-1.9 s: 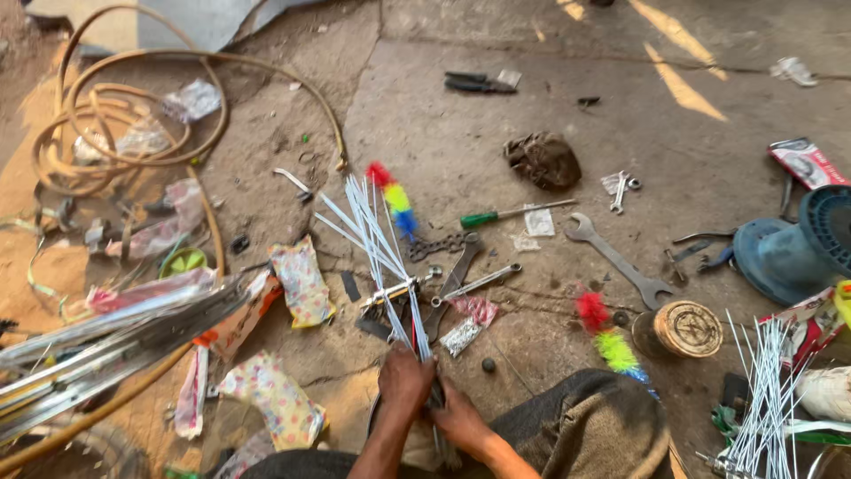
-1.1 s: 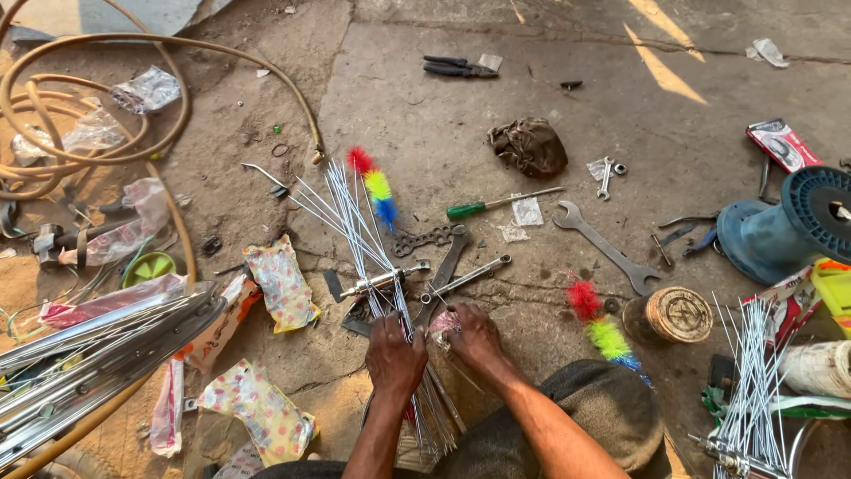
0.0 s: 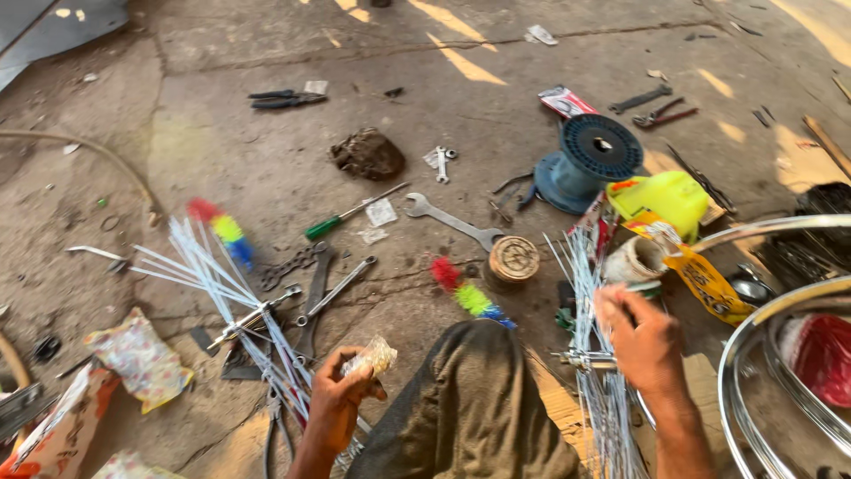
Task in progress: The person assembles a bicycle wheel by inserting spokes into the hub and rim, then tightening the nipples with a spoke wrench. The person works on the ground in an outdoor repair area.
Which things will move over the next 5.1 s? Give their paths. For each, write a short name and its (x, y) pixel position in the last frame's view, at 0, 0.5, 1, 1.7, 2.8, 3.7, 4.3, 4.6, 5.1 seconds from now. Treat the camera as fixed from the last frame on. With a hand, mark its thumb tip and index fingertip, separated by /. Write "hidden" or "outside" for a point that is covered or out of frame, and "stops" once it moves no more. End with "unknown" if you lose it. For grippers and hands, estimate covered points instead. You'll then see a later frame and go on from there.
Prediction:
clear packet of spoke nipples: (371, 359) (434, 434) (393, 451) (419, 395) hidden hidden hidden hidden (478, 355)
red, yellow and blue hub brush: (471, 297) (471, 297) (475, 307) (420, 337) (258, 346) (306, 327) (330, 303) (352, 293) (480, 265)
red, yellow and blue hub brush: (226, 230) (226, 230) (226, 230) (226, 230) (245, 226) (328, 313) (358, 291) (382, 288) (523, 272)
left hand: (367, 366)/(370, 354) (414, 438)/(425, 420) (374, 464)/(383, 439) (412, 405)/(416, 380) (278, 350)/(284, 346) (300, 340)/(315, 352) (301, 335)/(315, 337) (304, 337)/(317, 342) (478, 364)/(477, 343)
right hand: (608, 303)/(607, 293) (550, 342)/(555, 326) (493, 327)/(493, 318) (465, 385)/(463, 369) (264, 257)/(263, 247) (347, 383)/(351, 358) (370, 355)/(373, 343) (392, 356)/(393, 349) (524, 359)/(525, 355)

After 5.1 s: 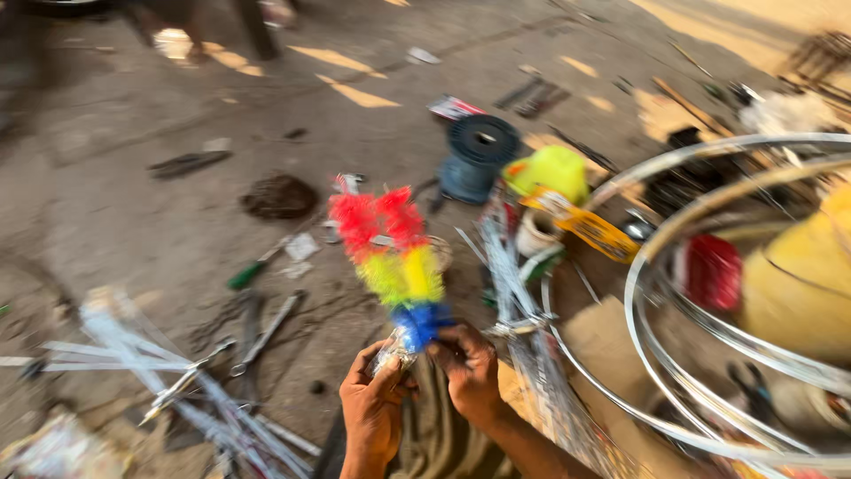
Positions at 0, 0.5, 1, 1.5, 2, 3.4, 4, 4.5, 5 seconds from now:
clear packet of spoke nipples: (394, 355) (477, 374) (380, 408) (256, 408) (276, 411) (284, 397) (217, 414) (255, 406) (271, 412)
red, yellow and blue hub brush: (382, 274) (586, 283) (584, 276) stops
red, yellow and blue hub brush: (420, 270) (599, 298) (592, 296) stops
round rusty tin can: (425, 263) (425, 263) (425, 263) (425, 263) (430, 260) (434, 204) stops
left hand: (394, 363)/(392, 344) (476, 375)/(477, 366) (389, 420)/(384, 397) (281, 403)/(278, 404) (302, 412)/(296, 418) (293, 396)/(291, 390) (220, 407)/(228, 403) (262, 398)/(250, 399) (277, 403)/(286, 406)
right hand: (432, 346)/(433, 343) (545, 342)/(568, 314) (384, 400)/(386, 388) (294, 377)/(291, 377) (414, 277)/(429, 226) (283, 378)/(284, 381) (313, 410)/(311, 414) (307, 435)/(300, 424) (292, 399)/(288, 385)

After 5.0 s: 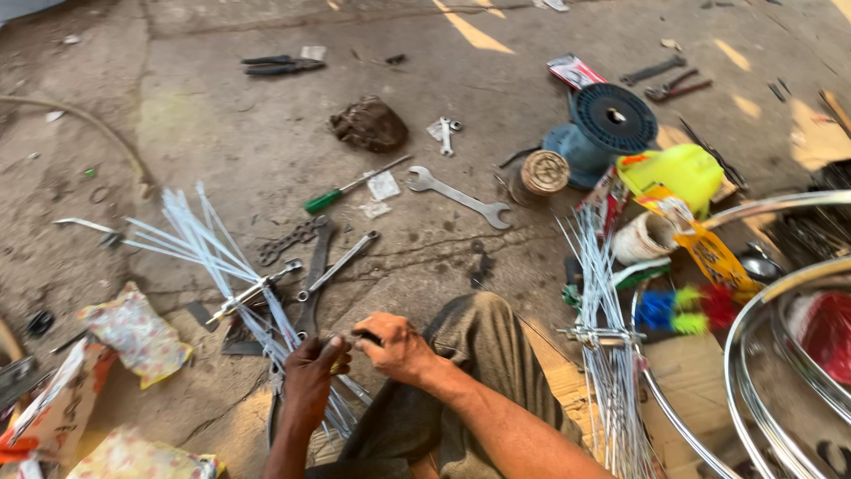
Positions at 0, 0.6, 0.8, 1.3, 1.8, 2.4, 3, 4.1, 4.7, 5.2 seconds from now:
clear packet of spoke nipples: (330, 346) (325, 347) (322, 341) (327, 342) (556, 327) (559, 340) (560, 339) (561, 338) (378, 348) (351, 335)
left hand: (338, 339)/(344, 344) (334, 341)/(338, 346) (334, 338)/(338, 344) (336, 339)/(340, 341) (563, 327)/(568, 331) (569, 344)/(568, 347) (567, 344)/(567, 345) (571, 344)/(570, 345) (386, 351)/(383, 357) (348, 335)/(346, 330)
right hand: (358, 342)/(355, 326) (517, 288)/(515, 292) (516, 275)/(516, 275) (509, 244)/(512, 233) (574, 342)/(572, 326) (687, 326)/(681, 316) (645, 366)/(633, 342) (652, 371)/(651, 362) (387, 307)/(385, 298) (367, 352)/(364, 348)

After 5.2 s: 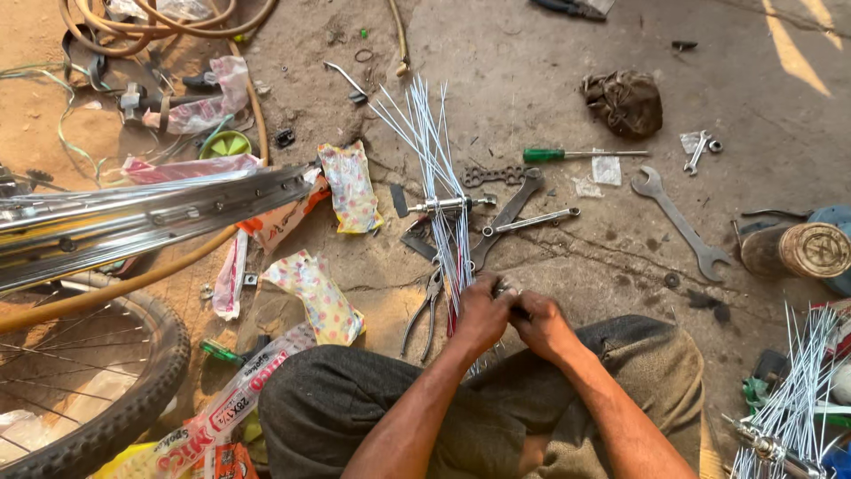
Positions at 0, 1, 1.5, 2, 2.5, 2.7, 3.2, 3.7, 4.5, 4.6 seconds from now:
clear packet of spoke nipples: (507, 289) (380, 229) (436, 236) (464, 260) (468, 263) (468, 264) (458, 260) (450, 252) (437, 240) (438, 242)
red-handled screwdriver: (452, 319) (460, 301) (459, 298) (473, 290) (467, 301) (470, 304) (488, 329) (509, 356) (471, 291) (478, 286)
left hand: (510, 289)/(508, 283) (387, 221)/(388, 221) (450, 236)/(450, 236) (473, 261)/(472, 259) (483, 260)/(477, 258) (480, 266)/(477, 261) (477, 258)/(471, 253) (418, 213)/(429, 211) (452, 239)/(452, 240) (452, 235)/(450, 238)
right hand: (508, 312)/(507, 306) (467, 336)/(463, 328) (455, 336)/(450, 322) (476, 331)/(468, 294) (461, 320)/(451, 301) (452, 312)/(447, 292) (453, 321)/(454, 308) (503, 332)/(501, 334) (462, 306)/(472, 305) (466, 300)/(472, 297)

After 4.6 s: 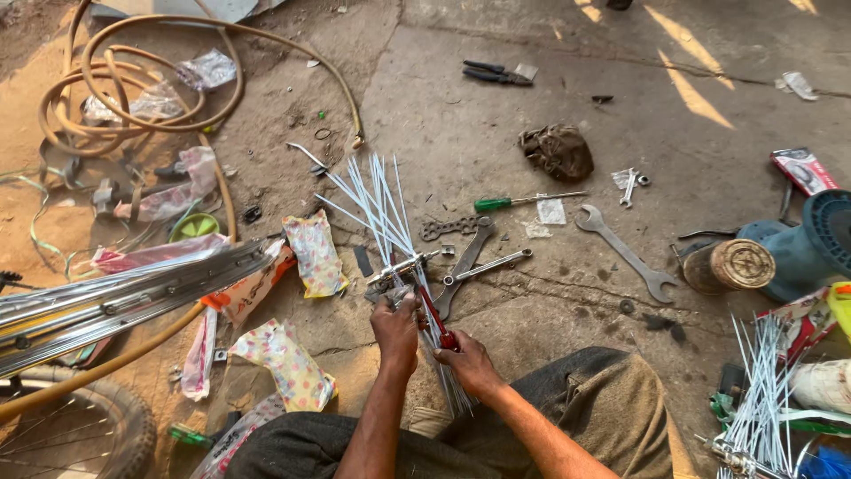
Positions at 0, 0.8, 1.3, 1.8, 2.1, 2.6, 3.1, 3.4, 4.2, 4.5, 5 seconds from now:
clear packet of spoke nipples: (400, 297) (419, 299) (430, 314) (437, 304) (431, 305) (421, 305) (470, 326) (570, 334) (642, 318) (636, 358) (635, 377)
red-handled screwdriver: (444, 335) (476, 318) (537, 348) (528, 335) (514, 350) (485, 383) (446, 427) stops
left hand: (412, 289)/(411, 292) (432, 298)/(428, 292) (437, 303)/(437, 305) (433, 289)/(432, 283) (453, 315)/(454, 316) (409, 295)/(423, 296) (465, 309)/(482, 326) (574, 314)/(578, 337) (640, 310)/(645, 327) (648, 364)/(638, 362) (630, 362)/(624, 370)
right hand: (437, 351)/(443, 347) (472, 322)/(470, 308) (461, 327)/(462, 320) (451, 307)/(456, 303) (520, 251)/(524, 266) (419, 371)/(415, 370) (475, 315)/(469, 310) (587, 309)/(578, 319) (645, 376)/(640, 379) (633, 413)/(636, 419) (625, 388)/(638, 364)

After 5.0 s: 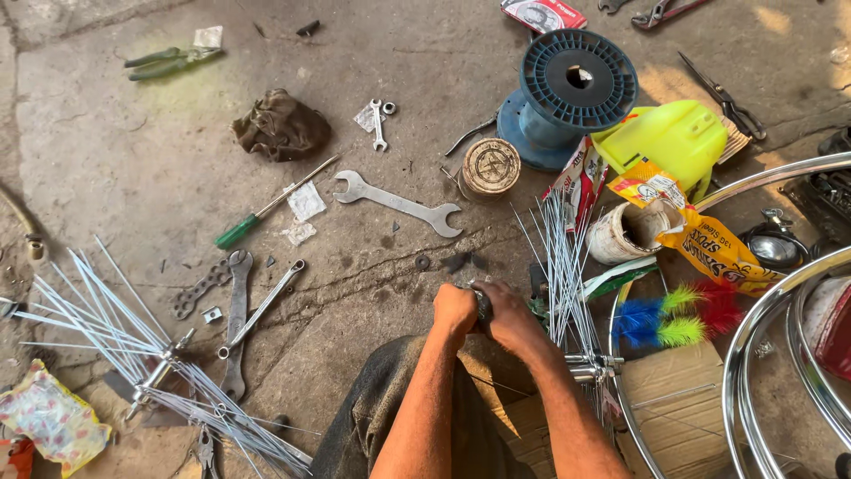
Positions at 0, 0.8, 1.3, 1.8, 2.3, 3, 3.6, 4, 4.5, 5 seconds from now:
clear packet of spoke nipples: (479, 303) (478, 280) (481, 279) (483, 278) (502, 261) (484, 239) hidden hidden hidden hidden
left hand: (468, 293)/(469, 301) (454, 281)/(452, 285) (456, 278)/(454, 279) (453, 280)/(454, 275) (433, 270)/(430, 262) (435, 264)/(431, 257) (284, 347)/(294, 340) outside (244, 404)/(251, 398) (645, 426)/(634, 419)
right hand: (473, 320)/(478, 287) (485, 272)/(486, 257) (496, 274)/(494, 262) (502, 270)/(501, 257) (506, 248)/(504, 246) (487, 230)/(491, 233) (294, 378)/(273, 345) (274, 417)/(271, 401) (326, 359)/(322, 344) (669, 431)/(670, 412)

